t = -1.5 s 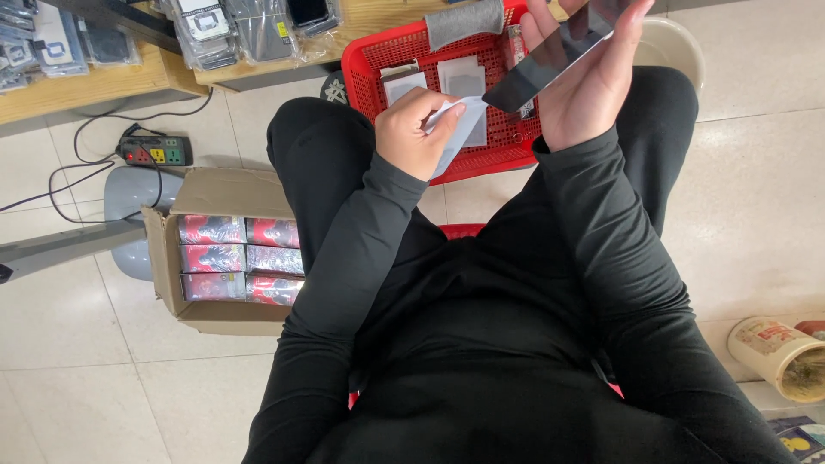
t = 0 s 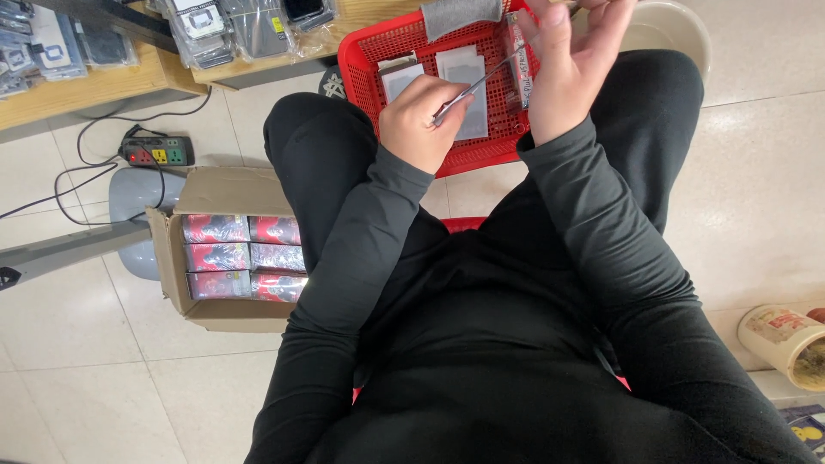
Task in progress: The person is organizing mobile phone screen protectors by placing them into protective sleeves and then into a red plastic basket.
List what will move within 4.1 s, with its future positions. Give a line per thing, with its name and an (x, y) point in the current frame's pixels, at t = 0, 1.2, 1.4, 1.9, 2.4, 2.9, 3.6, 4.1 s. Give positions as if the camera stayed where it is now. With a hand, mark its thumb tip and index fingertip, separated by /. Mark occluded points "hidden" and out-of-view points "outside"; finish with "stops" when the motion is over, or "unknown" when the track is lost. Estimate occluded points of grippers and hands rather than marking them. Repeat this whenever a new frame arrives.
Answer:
white protective sleeve: (451, 103) (432, 137) (420, 130) (404, 79) (465, 117) (400, 86) (397, 60) (399, 93)
white protective sleeve with logo: (467, 97) (467, 97) (467, 97) (467, 97) (467, 97) (467, 97) (450, 46) (456, 50)
left hand: (469, 96)/(467, 90) (457, 100)/(452, 85) (442, 85)/(439, 70) (355, 27)/(377, 28) (464, 101)/(453, 86) (397, 105)/(383, 99) (430, 110)/(385, 87) (426, 89)/(381, 82)
right hand: (553, 9)/outside (456, 84)/(460, 66) (450, 83)/(467, 16) (413, 137)/(409, 137) (485, 19)/(498, 61) (463, 101)/(479, 92) (453, 110)/(490, 78) (462, 84)/(473, 83)

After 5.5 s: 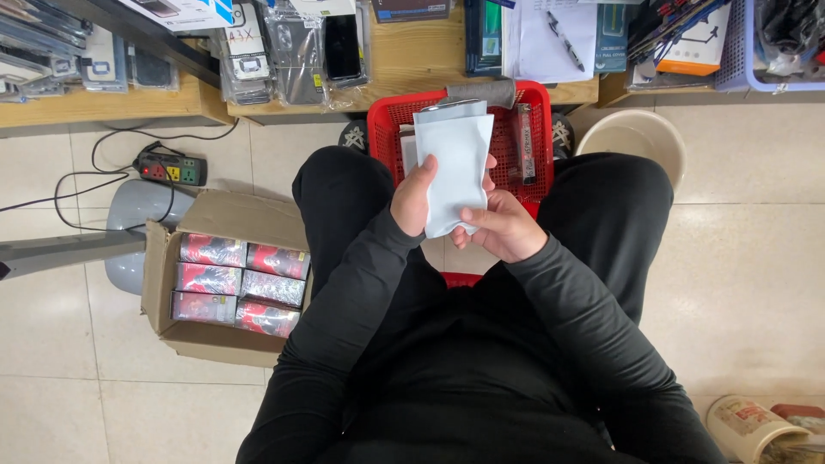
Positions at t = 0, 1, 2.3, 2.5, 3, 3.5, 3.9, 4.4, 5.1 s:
black glass screen protector: (451, 112) (502, 135) (572, 116) (551, 132) (458, 183) (428, 163) (430, 168) (422, 160) (448, 185)
white protective sleeve with logo: (454, 174) (479, 212) (500, 234) (495, 221) (456, 189) (424, 169) (426, 174) (419, 163) (449, 188)
left hand: (428, 154)/(485, 160) (458, 174)/(515, 187) (492, 217)/(538, 217) (478, 177)/(538, 195) (433, 156)/(480, 154) (398, 141)/(440, 130) (387, 133)/(460, 134) (387, 133)/(445, 127) (424, 149)/(472, 150)
right hand: (460, 212)/(451, 214) (544, 138)/(493, 94) (654, 48)/(576, 59) (632, 54)/(568, 64) (504, 142)/(481, 88) (446, 238)/(414, 183) (447, 243)/(415, 194) (444, 248)/(419, 186) (465, 199)/(456, 128)

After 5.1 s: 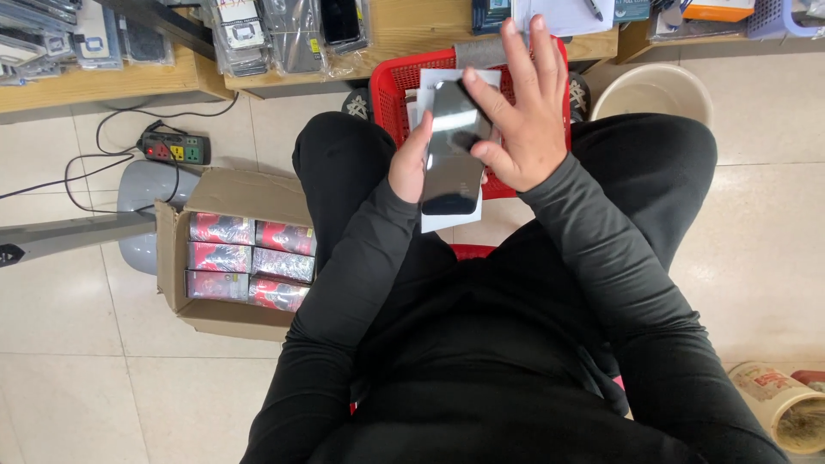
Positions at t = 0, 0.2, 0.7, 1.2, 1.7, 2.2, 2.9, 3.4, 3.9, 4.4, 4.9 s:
black glass screen protector: (454, 148) (416, 112) (455, 147) (458, 148) (420, 106) (419, 108) (467, 150) (445, 131) (394, 93) (401, 100) (387, 98)
white protective sleeve with logo: (455, 152) (410, 117) (451, 155) (453, 158) (412, 116) (413, 117) (463, 157) (442, 138) (393, 98) (401, 110) (388, 110)
left hand: (427, 109)/(479, 109) (379, 82)/(444, 78) (421, 107)/(465, 105) (426, 119)/(486, 131) (381, 81)/(453, 72) (371, 80)/(447, 75) (438, 117)/(487, 112) (409, 99)/(469, 94) (351, 71)/(408, 43) (350, 77)/(360, 32) (333, 80)/(351, 34)
right hand: (471, 161)/(460, 82) (430, 231)/(395, 174) (459, 169)/(432, 106) (491, 138)/(484, 61) (433, 235)/(398, 173) (433, 230)/(393, 184) (480, 150)/(463, 75) (484, 135)/(475, 57) (477, 171)/(441, 132) (440, 222)/(417, 163) (457, 209)/(442, 140)

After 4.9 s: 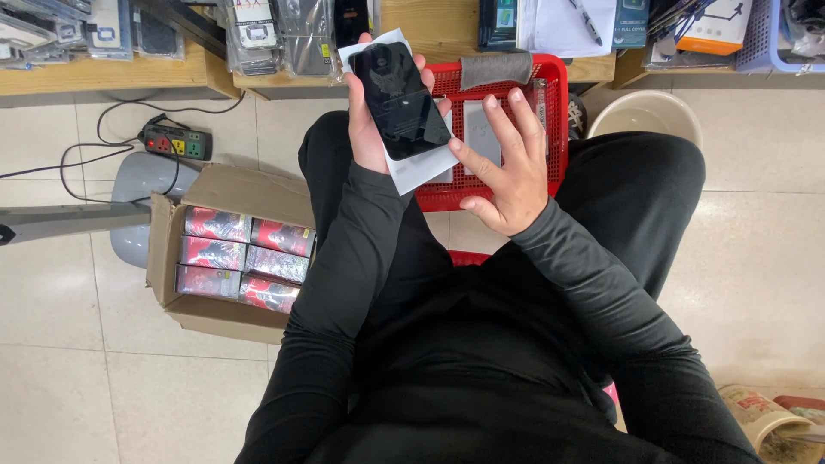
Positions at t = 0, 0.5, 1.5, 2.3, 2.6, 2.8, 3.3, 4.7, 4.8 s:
black glass screen protector: (400, 101) (440, 115) (529, 134) (546, 134) (539, 138) (536, 135) (573, 92) (529, 111) (513, 120)
white protective sleeve with logo: (400, 112) (428, 128) (436, 139) (474, 130) (472, 155) (467, 169) (472, 152) (471, 141) (472, 141)
left hand: (350, 79)/(369, 38) (418, 96)/(419, 48) (436, 113)/(446, 98) (481, 134)/(472, 133) (487, 147)/(480, 131) (488, 134)/(483, 130) (484, 130)/(473, 132) (495, 136)/(493, 128) (496, 136)/(494, 130)
right hand: (463, 208)/(452, 141) (460, 220)/(432, 164) (574, 90)/(532, 53) (592, 106)/(563, 45) (568, 106)/(554, 45) (574, 96)/(555, 43) (651, 73)/(624, 48) (594, 70)/(609, 62) (578, 77)/(597, 64)

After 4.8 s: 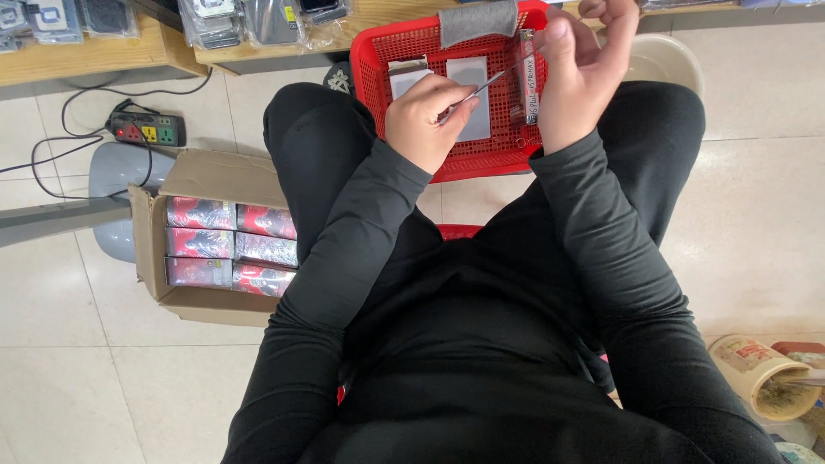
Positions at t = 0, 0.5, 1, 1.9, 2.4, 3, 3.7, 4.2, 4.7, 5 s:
white protective sleeve with logo: (455, 106) (451, 126) (471, 111) (408, 107) (418, 133) stops
stack of white sleeves with handwritten label: (470, 101) (470, 101) (470, 101) (470, 101) (470, 101) (470, 84) (442, 42) (448, 98) (434, 98) (438, 99)
left hand: (475, 100)/(473, 93) (441, 73)/(447, 76) (469, 113)/(469, 93) (340, 20)/(342, 6) (346, 2)/outside (362, 18)/(368, 15) (416, 36)/(399, 13) (414, 75)/(424, 42) (423, 82)/(420, 64) (395, 71)/(411, 52)
right hand: (560, 25)/(582, 6) (458, 100)/(459, 60) (479, 78)/(484, 58) (418, 139)/(424, 132) (439, 111)/(463, 116) (452, 112)/(492, 104) (436, 63)/(443, 56) (506, 72)/(496, 79) (458, 89)/(464, 96) (470, 84)/(471, 84)

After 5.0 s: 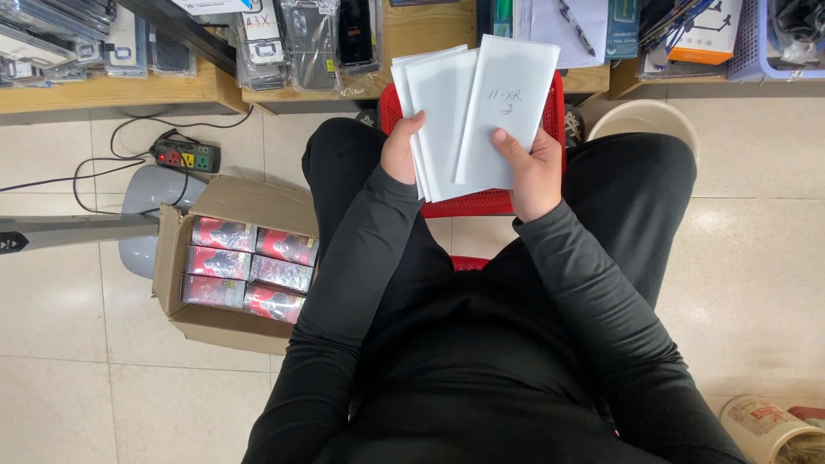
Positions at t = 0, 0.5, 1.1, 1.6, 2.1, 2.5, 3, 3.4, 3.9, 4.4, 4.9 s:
stack of white sleeves with handwritten label: (474, 119) (485, 108) (483, 107) (471, 112) (444, 146) (445, 141) (433, 83) (345, 182) (454, 136) (453, 149) (466, 138)
stack of white sleeves: (435, 168) (435, 168) (435, 168) (435, 168) (423, 146) (439, 149) (419, 88) (344, 170) (436, 134) (417, 147) (407, 137)
left hand: (430, 105)/(444, 92) (429, 108)/(436, 91) (422, 101)/(426, 85) (424, 78)/(425, 71) (435, 159)/(414, 156) (448, 156)/(422, 151) (414, 117)/(381, 86) (346, 210)/(305, 174) (450, 144)/(450, 125) (453, 165)/(432, 121) (443, 162)/(414, 119)
right hand: (496, 116)/(496, 118) (524, 104)/(522, 102) (517, 112)/(515, 98) (471, 112)/(468, 100) (443, 149)/(451, 147) (444, 150)/(452, 144) (423, 127)/(430, 85) (356, 213)/(358, 179) (467, 155)/(486, 153) (471, 138)/(485, 127) (508, 121)/(519, 116)

